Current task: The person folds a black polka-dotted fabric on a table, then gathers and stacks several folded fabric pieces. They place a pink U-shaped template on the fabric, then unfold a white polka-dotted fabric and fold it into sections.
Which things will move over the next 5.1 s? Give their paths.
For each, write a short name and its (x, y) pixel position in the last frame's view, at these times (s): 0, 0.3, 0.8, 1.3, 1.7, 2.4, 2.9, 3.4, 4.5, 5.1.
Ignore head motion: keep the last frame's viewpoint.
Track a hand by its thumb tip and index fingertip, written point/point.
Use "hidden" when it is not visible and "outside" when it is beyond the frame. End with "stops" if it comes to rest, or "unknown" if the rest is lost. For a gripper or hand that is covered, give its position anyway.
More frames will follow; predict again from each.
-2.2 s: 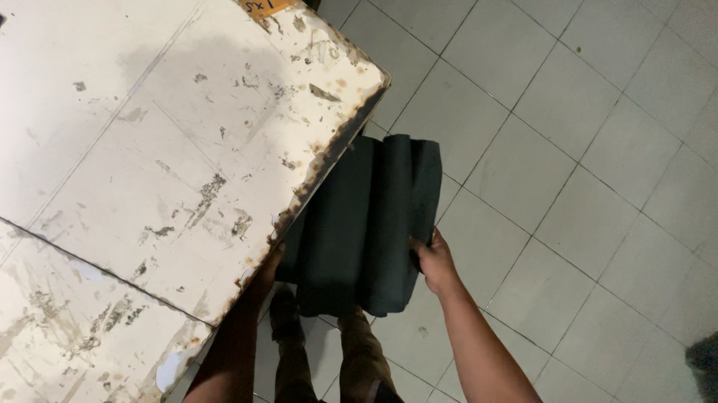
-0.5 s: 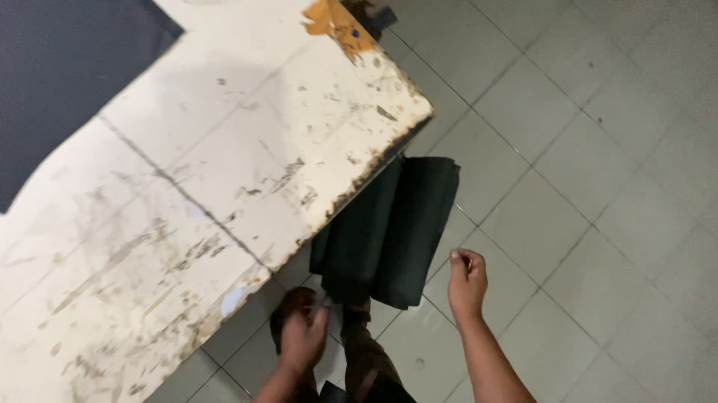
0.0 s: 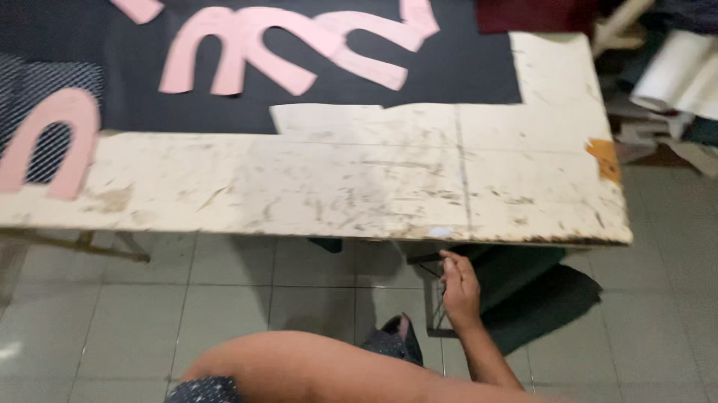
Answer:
black polka-dot fabric: (45, 95) (45, 95) (45, 95) (45, 95) (49, 120) (73, 117) (145, 114) (160, 114) (145, 116) (166, 121)
pink U-shaped template: (58, 112) (58, 112) (58, 112) (58, 112) (74, 120) (90, 119) (98, 132) (93, 138) (204, 142) (106, 143)
thin gold pen: hidden hidden hidden (133, 130) (129, 127) (140, 94) (228, 119) (238, 122) hidden (126, 147)
right hand: (447, 259)/(440, 250) (351, 189)/(355, 180) (248, 190)/(256, 191) (109, 135)/(123, 140) (113, 132)/(118, 120) (124, 96)/(133, 107) (205, 116)/(222, 125) (219, 128)/(239, 120) (204, 150)/(210, 147) (108, 153)/(106, 164)

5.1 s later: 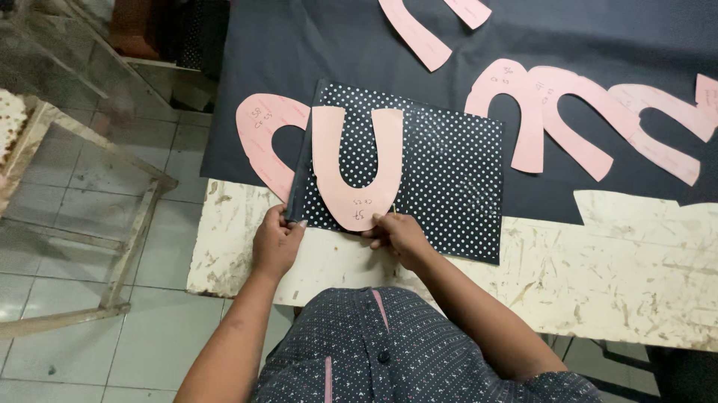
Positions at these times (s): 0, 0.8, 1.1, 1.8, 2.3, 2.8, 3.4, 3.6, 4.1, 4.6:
pink U-shaped template: (358, 196) (353, 194) (352, 194) (375, 218) (372, 198) (357, 197) (368, 201) (398, 213) (447, 224) (449, 220)
left hand: (307, 218)/(287, 202) (301, 210)/(295, 204) (299, 211)/(295, 206) (285, 202)/(279, 192) (286, 205)/(279, 194) (286, 206)/(283, 197) (287, 209)/(282, 199) (287, 209)/(281, 201) (287, 211)/(280, 203) (297, 213)/(292, 216)
right hand: (374, 214)/(367, 224) (361, 215)/(355, 223) (360, 216)/(354, 225) (412, 216)/(405, 214) (383, 225)/(378, 228) (367, 219)/(359, 229) (382, 225)/(376, 233) (416, 239)/(413, 242) (463, 248)/(466, 247) (462, 243)/(465, 245)

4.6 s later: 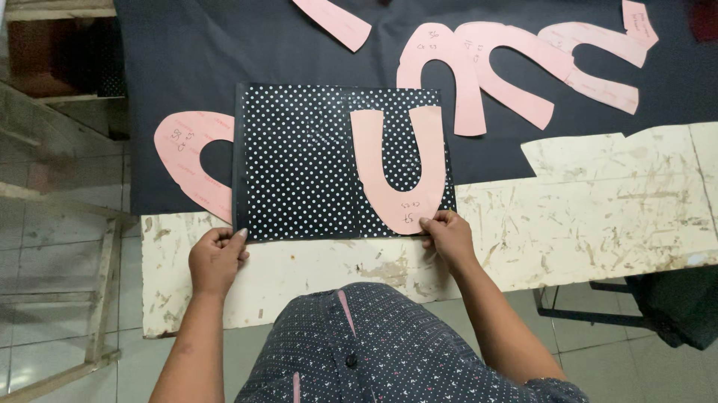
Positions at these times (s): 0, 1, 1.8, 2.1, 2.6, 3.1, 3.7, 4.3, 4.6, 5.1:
black polka-dot fabric: (342, 162) (314, 165) (266, 181) (274, 180) outside (32, 191) (5, 49) outside stops
pink U-shaped template: (405, 199) (484, 166) (484, 166) (484, 166) (484, 166) (484, 166) (484, 166) (484, 166) hidden hidden
thin gold pen: hidden hidden hidden (336, 164) hidden hidden hidden hidden hidden (234, 103)
left hand: (246, 227)/(242, 231) (276, 238)/(273, 244) (267, 268)/(272, 256) (191, 288)/(203, 270) (76, 237)/(115, 209) (95, 197)/(102, 179) (90, 71)/(97, 50) outside outside outside
right hand: (422, 219)/(426, 220) (378, 218)/(377, 198) (308, 214)/(312, 189) (313, 184)/(334, 161) (135, 268)/(132, 225) (142, 214)/(140, 193) (179, 99)/(203, 84) (211, 116)/(232, 101) (215, 119)/(235, 104) (216, 118)/(238, 104)

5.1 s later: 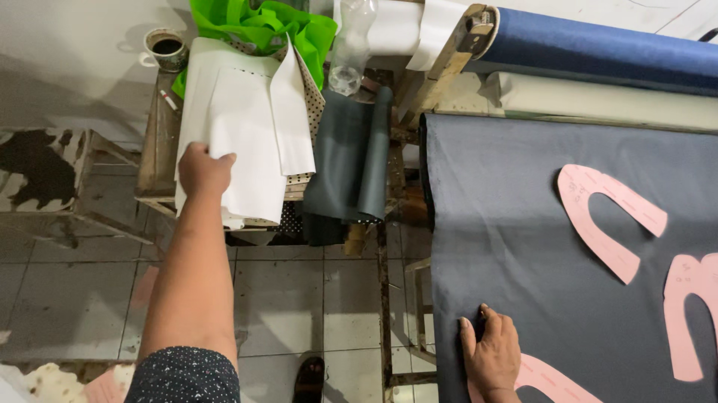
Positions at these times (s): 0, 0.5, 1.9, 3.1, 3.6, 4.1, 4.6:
beige polka-dot fabric with white backing: (245, 132) (265, 138) (270, 145) (270, 151) (270, 151) (270, 151) (263, 146)
thin gold pen: (485, 308) (484, 306) hidden hidden (386, 280) hidden hidden
left hand: (240, 150)/(212, 143) (257, 158)/(215, 139) (237, 170)/(224, 174) (290, 285)/(260, 278) (265, 351)/(244, 343) (232, 325)/(219, 313) (231, 180)/(187, 180)
right hand: (464, 321)/(485, 307) (464, 320)/(485, 305) (465, 319)/(485, 304) (466, 314)/(483, 305) (379, 282)/(384, 276) (363, 232)/(376, 222) (342, 193)/(342, 180)

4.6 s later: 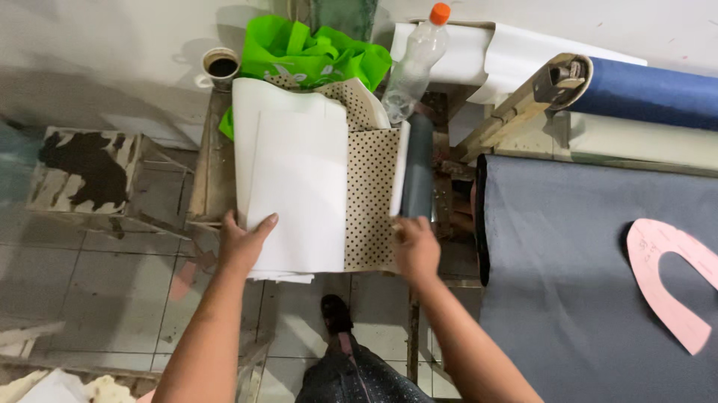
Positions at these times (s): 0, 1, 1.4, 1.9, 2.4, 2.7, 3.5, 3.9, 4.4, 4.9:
beige polka-dot fabric with white backing: (314, 179) (311, 178) (305, 180) (313, 170) (377, 210) outside outside outside outside outside
thin gold pen: hidden (391, 153) (362, 173) hidden hidden hidden hidden hidden hidden outside
left hand: (281, 211)/(237, 205) (271, 210)/(251, 212) (270, 209)/(251, 211) (319, 223)/(302, 207) (419, 400)/(391, 305) outside outside outside outside outside
right hand: (390, 229)/(390, 215) (376, 155)/(385, 148) (339, 173)/(350, 170) (329, 183)/(326, 184) (389, 235)/(357, 219) outside outside outside outside outside

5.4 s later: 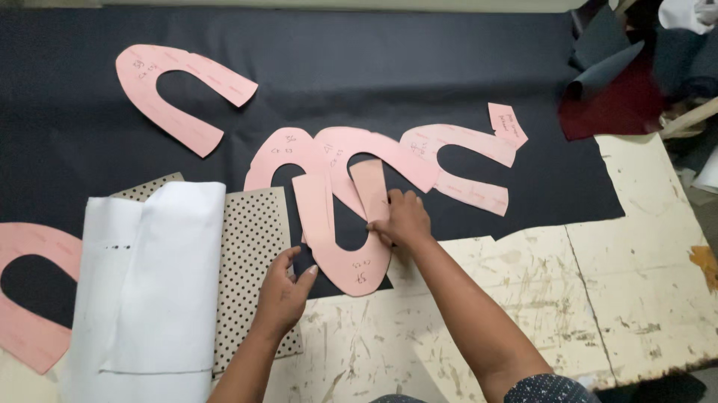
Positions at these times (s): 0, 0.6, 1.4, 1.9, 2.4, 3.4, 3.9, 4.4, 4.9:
pink U-shaped template: (355, 257) (433, 231) (378, 151) (305, 71) stops
pink U-shaped template: (13, 246) (13, 246) (13, 246) (13, 246) (13, 246) outside outside (222, 97) (278, 141)
pink U-shaped template: (157, 72) (157, 72) (157, 72) (148, 77) (154, 127) outside outside (166, 87) (244, 97)
pink U-shaped template: (287, 154) (307, 168) (396, 74) (391, 49) (391, 49) (391, 49) (391, 49) hidden hidden
pink U-shaped template: (348, 150) (464, 129) (492, 71) (421, 85) stops
pink U-shaped template: (430, 146) (432, 150) (454, 61) (330, 76) stops
thin gold pen: (426, 227) (471, 199) hidden hidden hidden hidden outside (403, 388) (367, 339)
left hand: (312, 268)/(299, 251) (292, 186)/(264, 174) (268, 123)/(247, 121) (205, 147)/(149, 138) (235, 176)/(213, 166) outside outside (125, 103)/(91, 88) (118, 338)/(67, 341)
right hand: (369, 227)/(390, 197) (454, 212)/(472, 198) (416, 115)/(427, 106) (407, 217)/(379, 199) unknown

